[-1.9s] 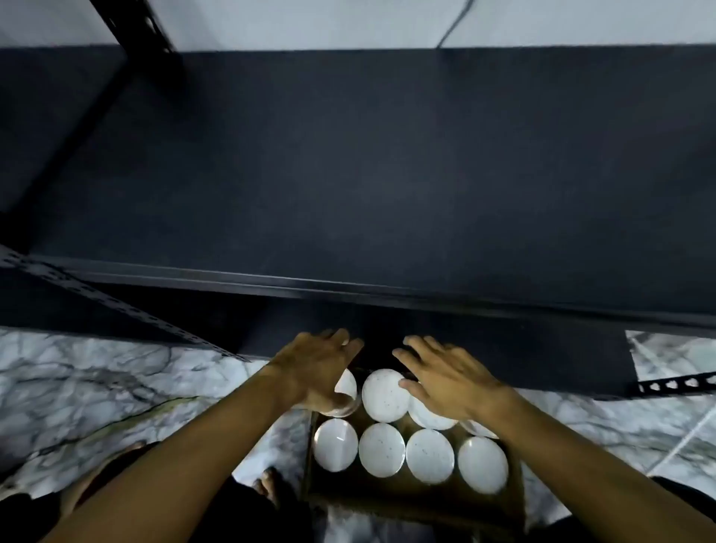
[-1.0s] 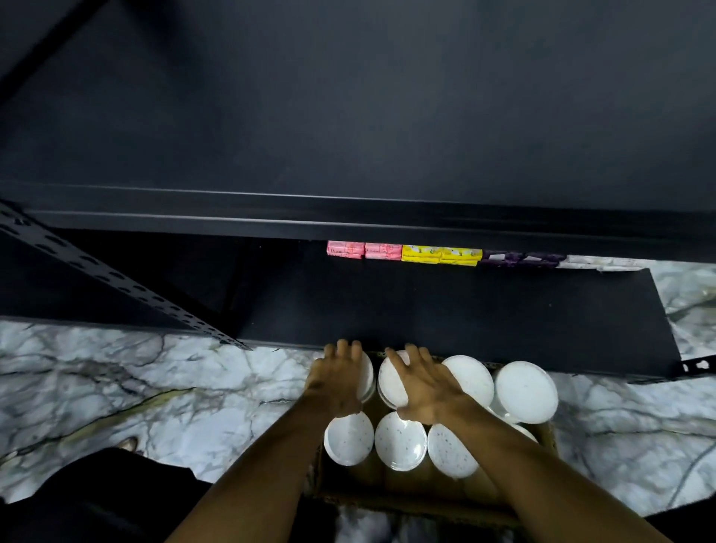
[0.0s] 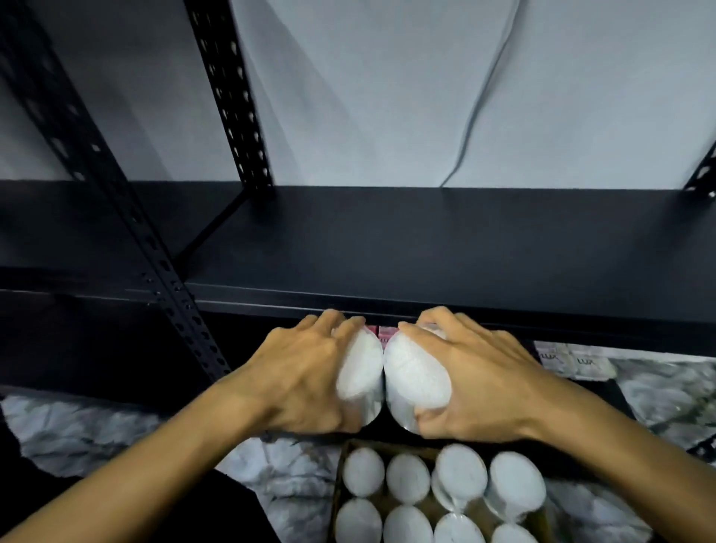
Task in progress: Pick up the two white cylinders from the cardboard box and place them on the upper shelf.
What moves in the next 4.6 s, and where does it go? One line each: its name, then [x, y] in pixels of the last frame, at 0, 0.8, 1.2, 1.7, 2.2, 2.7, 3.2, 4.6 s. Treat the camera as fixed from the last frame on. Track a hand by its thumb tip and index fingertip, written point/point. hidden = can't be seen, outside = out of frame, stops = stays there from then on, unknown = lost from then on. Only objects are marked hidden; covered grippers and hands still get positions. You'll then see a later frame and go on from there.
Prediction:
white cylindrical container: [358, 375] [306, 244] [307, 246] [303, 239] [292, 215] [279, 185] [281, 177] [280, 177]
white cylindrical container: [415, 378] [370, 245] [368, 242] [371, 238] [349, 214] [322, 183] [320, 176] [324, 176]
left hand: [370, 417]/[372, 303] [321, 260]/[323, 190] [321, 258]/[316, 198] [329, 266]/[281, 207] [308, 230]/[281, 191] [289, 193]/[267, 161] [289, 184]/[269, 155] [425, 282]/[419, 246]
right hand: [413, 420]/[391, 320] [353, 253]/[351, 195] [351, 250]/[352, 198] [357, 274]/[378, 204] [337, 231]/[351, 184] [311, 194]/[325, 158] [308, 185]/[323, 152] [479, 290]/[482, 264]

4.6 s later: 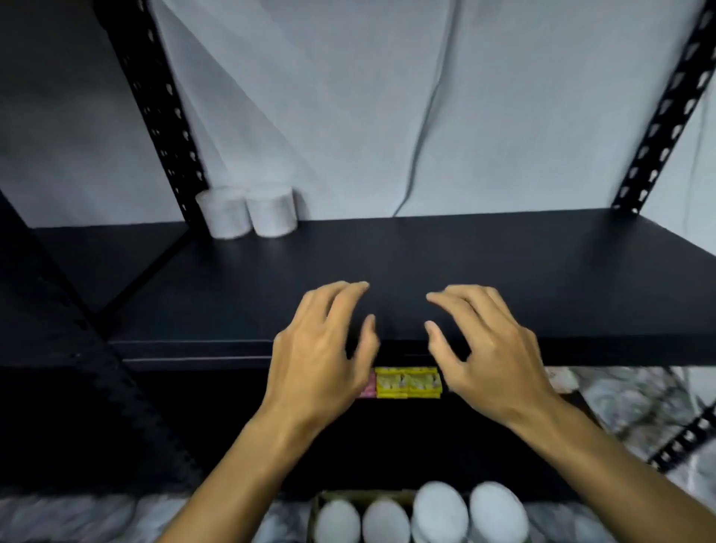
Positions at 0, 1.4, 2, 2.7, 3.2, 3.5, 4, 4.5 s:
white cylindrical container: [440, 514] [442, 510] [416, 466] [324, 407] [285, 297] [286, 295] [290, 285] [285, 281]
white cylindrical container: [498, 514] [491, 509] [477, 469] [422, 399] [363, 287] [354, 287] [353, 283] [356, 276]
left hand: [373, 318]/[364, 280] [472, 535]/[437, 477] [437, 500]/[410, 431] [354, 462]/[326, 346] [306, 309]/[288, 237] [306, 304]/[287, 243] [310, 290]/[285, 231] [294, 302]/[257, 244]
right hand: [431, 322]/[432, 293] [485, 535]/[483, 485] [472, 509]/[465, 444] [406, 448]/[397, 357] [345, 302]/[353, 233] [339, 298]/[349, 240] [334, 288]/[348, 235] [346, 302]/[367, 242]

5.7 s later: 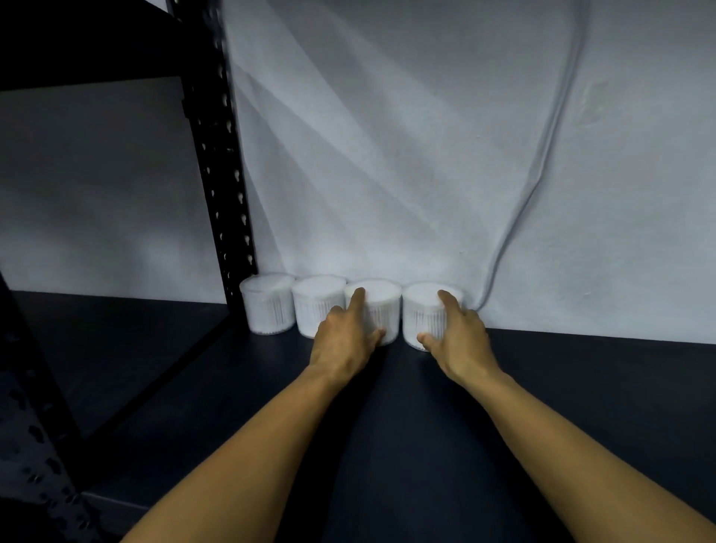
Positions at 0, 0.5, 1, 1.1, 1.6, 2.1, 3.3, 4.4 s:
left hand: [382, 325]/[360, 287] [384, 322]/[361, 282] [376, 342]/[360, 298] [377, 360]/[362, 313] outside outside outside outside
right hand: [421, 333]/[442, 288] [421, 328]/[441, 284] [436, 337]/[454, 287] [439, 355]/[455, 303] outside outside outside outside

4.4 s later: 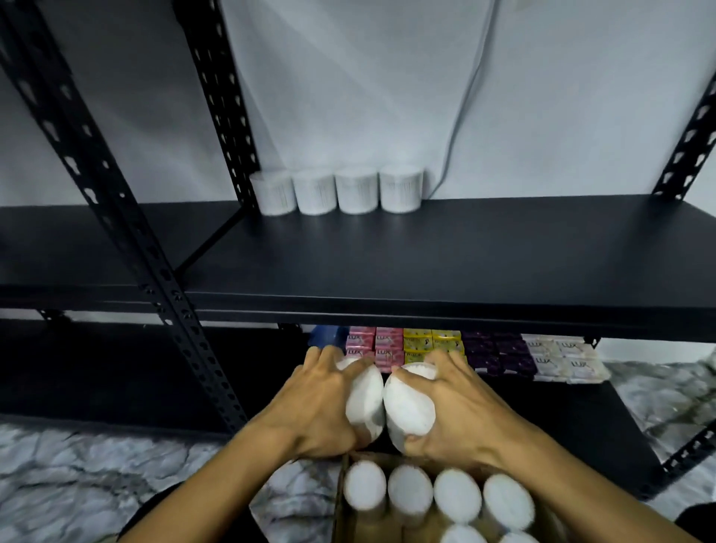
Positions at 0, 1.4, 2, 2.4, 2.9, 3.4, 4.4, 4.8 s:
white cylindrical container: [362, 400] [327, 255] [327, 252] [328, 250] [350, 213] stops
white cylindrical container: [409, 404] [385, 253] [389, 250] [392, 248] [400, 212] stops
left hand: [379, 432]/[376, 346] [336, 257]/[342, 212] [341, 270]/[313, 206] [343, 268]/[318, 221] [361, 221]/[341, 188] [364, 212]/[344, 182] [364, 260]/[357, 233] [427, 417]/[428, 385]
right hand: [401, 443]/[389, 368] [367, 257]/[358, 215] [383, 269]/[401, 204] [378, 267]/[400, 214] [391, 223]/[410, 185] [392, 214]/[410, 177] [426, 250]/[431, 229] [468, 431]/[459, 419]

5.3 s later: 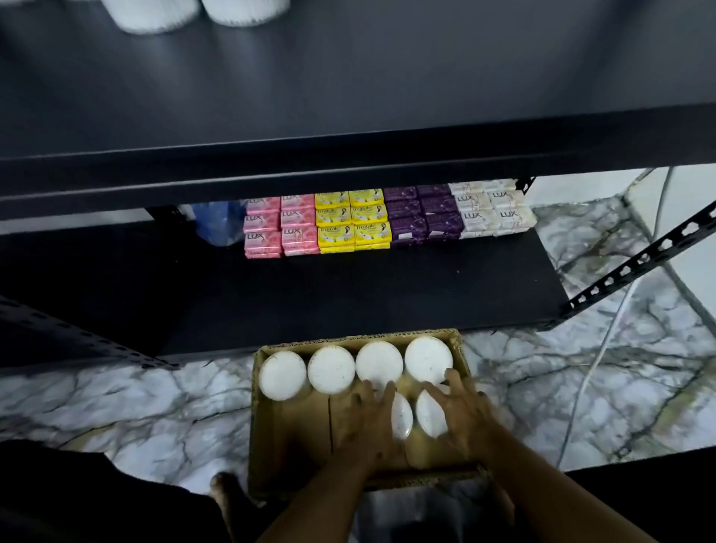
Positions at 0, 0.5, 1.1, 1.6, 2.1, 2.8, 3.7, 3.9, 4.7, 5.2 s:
white cylindrical container: [395, 415] [394, 415] [380, 408] [310, 362] [113, 324] outside outside outside outside outside
white cylindrical container: [434, 412] [432, 409] [421, 410] [358, 364] [150, 332] outside outside outside outside outside
left hand: [413, 437]/[392, 376] [403, 427]/[394, 380] [394, 428]/[378, 369] [323, 405]/[307, 309] [105, 397]/[106, 212] outside outside outside outside outside
right hand: [428, 429]/[424, 376] [415, 433]/[418, 381] [407, 440]/[402, 376] [350, 405]/[332, 317] [161, 395]/[125, 265] outside outside outside outside outside

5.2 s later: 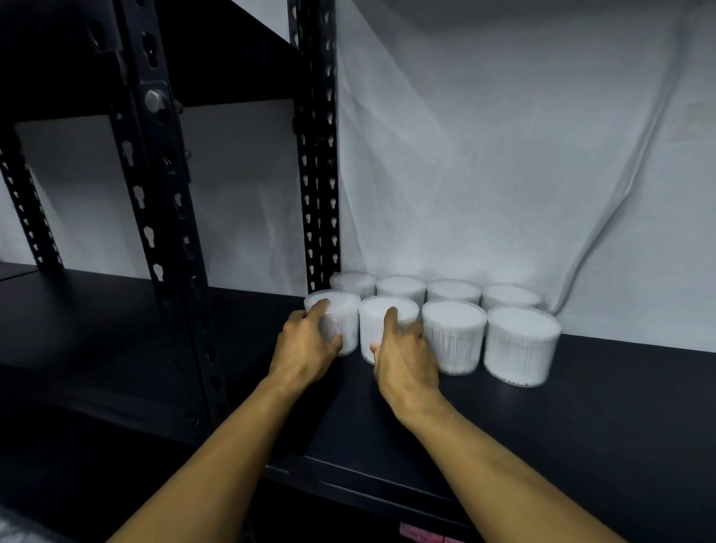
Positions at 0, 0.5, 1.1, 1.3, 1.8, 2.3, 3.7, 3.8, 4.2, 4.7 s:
left hand: [340, 334]/[322, 297] [341, 332]/[323, 295] [347, 338]/[324, 294] [383, 373]/[367, 328] outside outside outside outside outside [566, 510]/[509, 382]
right hand: [375, 343]/[395, 304] [381, 343]/[397, 301] [387, 360]/[398, 308] [438, 419]/[442, 365] outside outside outside outside outside [665, 537]/[628, 412]

